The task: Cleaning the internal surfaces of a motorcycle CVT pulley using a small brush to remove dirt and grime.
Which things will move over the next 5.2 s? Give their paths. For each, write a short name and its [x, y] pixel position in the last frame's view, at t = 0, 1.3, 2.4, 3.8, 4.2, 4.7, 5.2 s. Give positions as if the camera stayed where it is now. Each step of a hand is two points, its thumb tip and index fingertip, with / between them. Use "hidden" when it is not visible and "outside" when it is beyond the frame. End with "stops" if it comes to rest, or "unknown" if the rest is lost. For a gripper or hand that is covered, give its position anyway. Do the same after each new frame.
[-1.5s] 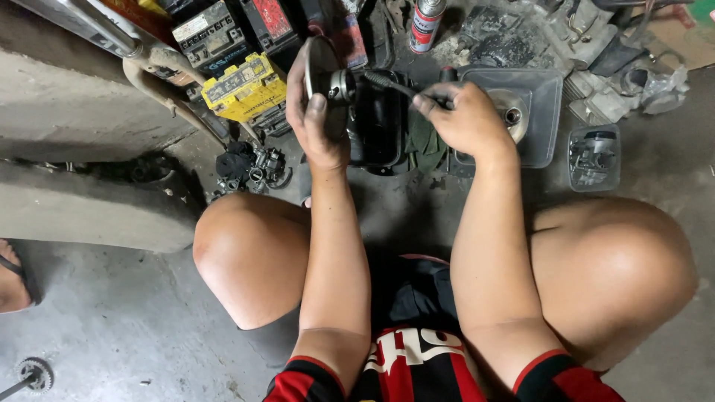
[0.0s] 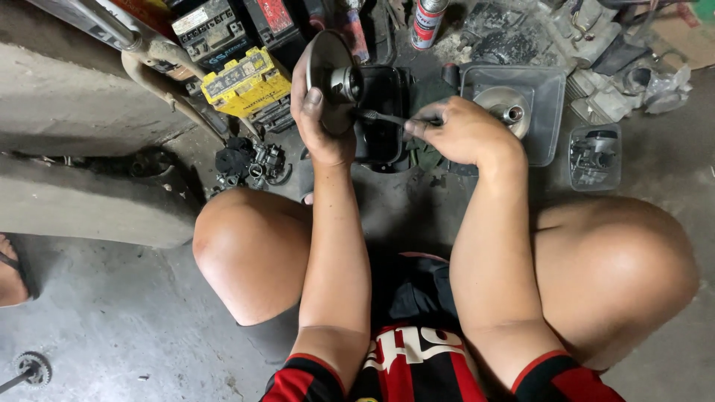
round metal CVT pulley half with slotted hub: [336, 83] [321, 87] [331, 83] [333, 85] [338, 83] [347, 88] [340, 87]
dark gray toothbrush: [398, 121] [375, 127] [398, 101] [394, 111] [400, 79] [405, 111] [405, 126]
left hand: [314, 98]/[324, 40] [277, 99]/[301, 56] [302, 96]/[316, 40] [287, 97]/[318, 48] [290, 93]/[317, 57] [330, 104]/[337, 48] [324, 108]/[329, 46]
right hand: [416, 129]/[420, 127] [389, 137]/[395, 140] [403, 112]/[411, 110] [405, 123]/[411, 118] [409, 92]/[421, 83] [417, 124]/[426, 119] [416, 136]/[426, 135]

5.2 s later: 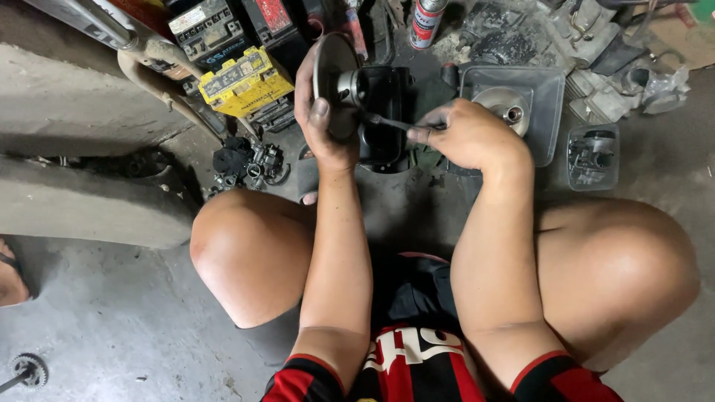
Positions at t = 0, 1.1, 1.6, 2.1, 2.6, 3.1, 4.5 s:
round metal CVT pulley half with slotted hub: [340, 86] [387, 103] [404, 81] [352, 85] [335, 89] stops
dark gray toothbrush: [404, 125] [399, 69] [442, 45] [432, 40] [406, 106] [405, 101] [395, 122]
left hand: [324, 108]/[328, 44] [330, 65]/[392, 64] [388, 91]/[386, 42] [326, 82]/[372, 69] [289, 83]/[331, 45] [279, 82]/[331, 41] [294, 100]/[318, 44]
right hand: [416, 136]/[426, 135] [395, 126]/[414, 78] [410, 76]/[424, 80] [456, 43]/[435, 88] [408, 108]/[419, 108] [403, 93]/[416, 98] [412, 125]/[418, 137]

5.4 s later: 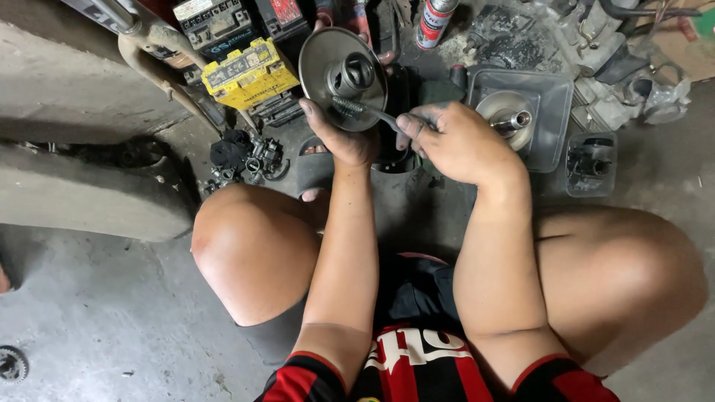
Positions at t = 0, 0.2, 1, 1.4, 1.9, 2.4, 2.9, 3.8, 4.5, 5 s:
round metal CVT pulley half with slotted hub: [345, 78] [333, 80] [340, 80] [343, 82] [349, 80] [383, 96] [388, 106] [384, 98] [375, 93] [372, 95]
dark gray toothbrush: [385, 117] [385, 126] [402, 112] [399, 118] [412, 91] [417, 82] [434, 91] [443, 83] [440, 93] [440, 94]
left hand: [302, 99]/[319, 33] [298, 106]/[337, 57] [293, 96]/[305, 51] [296, 99]/[319, 58] [293, 87]/[320, 50] [331, 64]/[403, 49] [338, 68]/[411, 69] [339, 70]/[400, 55] [328, 78]/[383, 72] [324, 81]/[380, 56]
right hand: [404, 124]/[406, 148] [404, 125]/[407, 156] [419, 115]/[425, 143] [406, 118]/[421, 140] [423, 93]/[425, 109] [435, 94]/[445, 88] [453, 101]/[467, 103] [459, 92]/[477, 102] [461, 102]/[470, 114] [457, 105]/[473, 109]

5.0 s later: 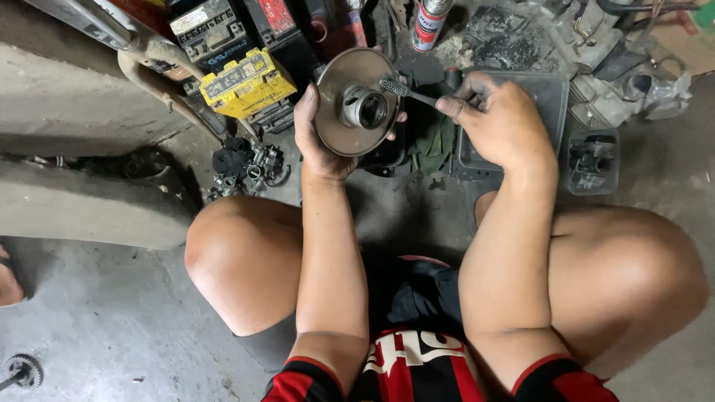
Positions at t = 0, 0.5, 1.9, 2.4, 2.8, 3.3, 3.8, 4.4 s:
round metal CVT pulley half with slotted hub: [357, 103] [369, 118] [347, 100] [345, 98] [347, 97] [350, 96] [348, 95] [328, 93]
dark gray toothbrush: [427, 99] [429, 107] [421, 110] [416, 105] [409, 121] [407, 128] [413, 110] [370, 134]
left hand: [308, 92]/[364, 65] [322, 92]/[397, 77] [312, 106]/[348, 59] [323, 116]/[345, 46] [338, 120]/[345, 46] [343, 123]/[352, 54] [340, 121]/[349, 50] [305, 119]/[320, 52]
right hand: [443, 109]/[460, 113] [448, 110]/[467, 109] [435, 114]/[452, 113] [428, 111]/[448, 115] [428, 126]/[451, 129] [423, 131]/[444, 131] [428, 114]/[449, 116] [376, 134]/[404, 163]

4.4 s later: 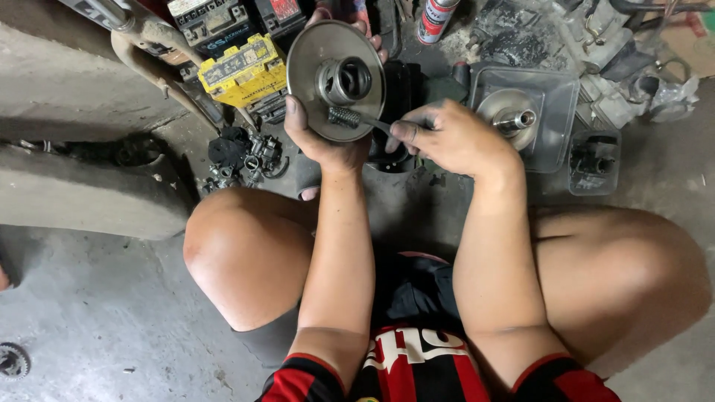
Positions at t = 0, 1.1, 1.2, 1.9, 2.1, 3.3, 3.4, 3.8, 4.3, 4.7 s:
round metal CVT pulley half with slotted hub: [337, 80] [327, 83] [327, 81] [347, 86] [349, 86] [393, 86] [391, 86] [369, 80] [336, 81] [339, 81]
dark gray toothbrush: [380, 125] [425, 116] [434, 112] [397, 124] [401, 118] [419, 122] [419, 122] [409, 126] [411, 105] [391, 121]
left hand: [313, 108]/[330, 36] [300, 109]/[298, 25] [300, 105]/[298, 23] [309, 105]/[330, 28] [312, 103]/[338, 34] [411, 138]/[399, 38] [408, 141]/[394, 35] [379, 121]/[362, 27] [310, 113]/[309, 11] [294, 96]/[319, 26]
right hand: [386, 125]/[414, 157] [440, 122]/[450, 138] [449, 117]/[457, 134] [412, 128]/[413, 132] [418, 121]/[420, 126] [439, 124]/[441, 119] [433, 125]/[441, 123] [426, 128]/[432, 130] [424, 110]/[434, 118] [402, 121]/[423, 149]

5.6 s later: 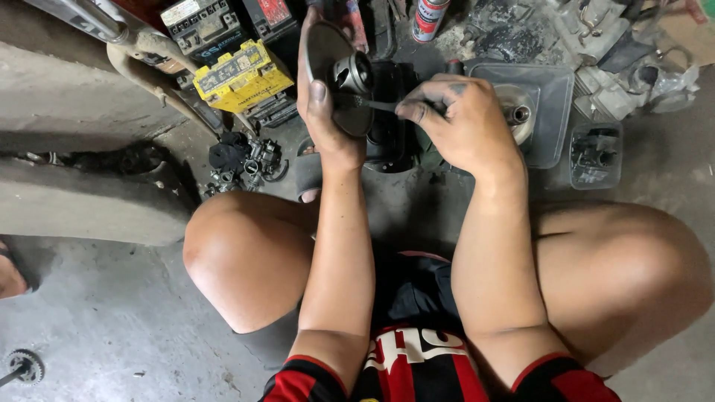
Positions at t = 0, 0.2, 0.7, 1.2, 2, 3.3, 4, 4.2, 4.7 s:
round metal CVT pulley half with slotted hub: [342, 78] [333, 70] [373, 82] [385, 87] [361, 66] [380, 79] [393, 83] stops
dark gray toothbrush: [388, 106] [396, 91] [438, 86] [443, 86] [413, 117] [435, 83] [442, 91] stops
left hand: [319, 86]/[313, 16] [331, 87]/[304, 19] [390, 120]/[376, 34] [400, 124]/[392, 40] [370, 89]/[359, 29] [374, 97]/[386, 46] [395, 110]/[397, 48] stops
right hand: [405, 112]/[408, 104] [419, 99]/[433, 89] [454, 89]/[472, 89] [460, 90]/[485, 88] [438, 119]/[445, 108] [453, 89]/[452, 74] [458, 101]/[455, 90] [460, 99]/[458, 91] [459, 100]/[461, 87]

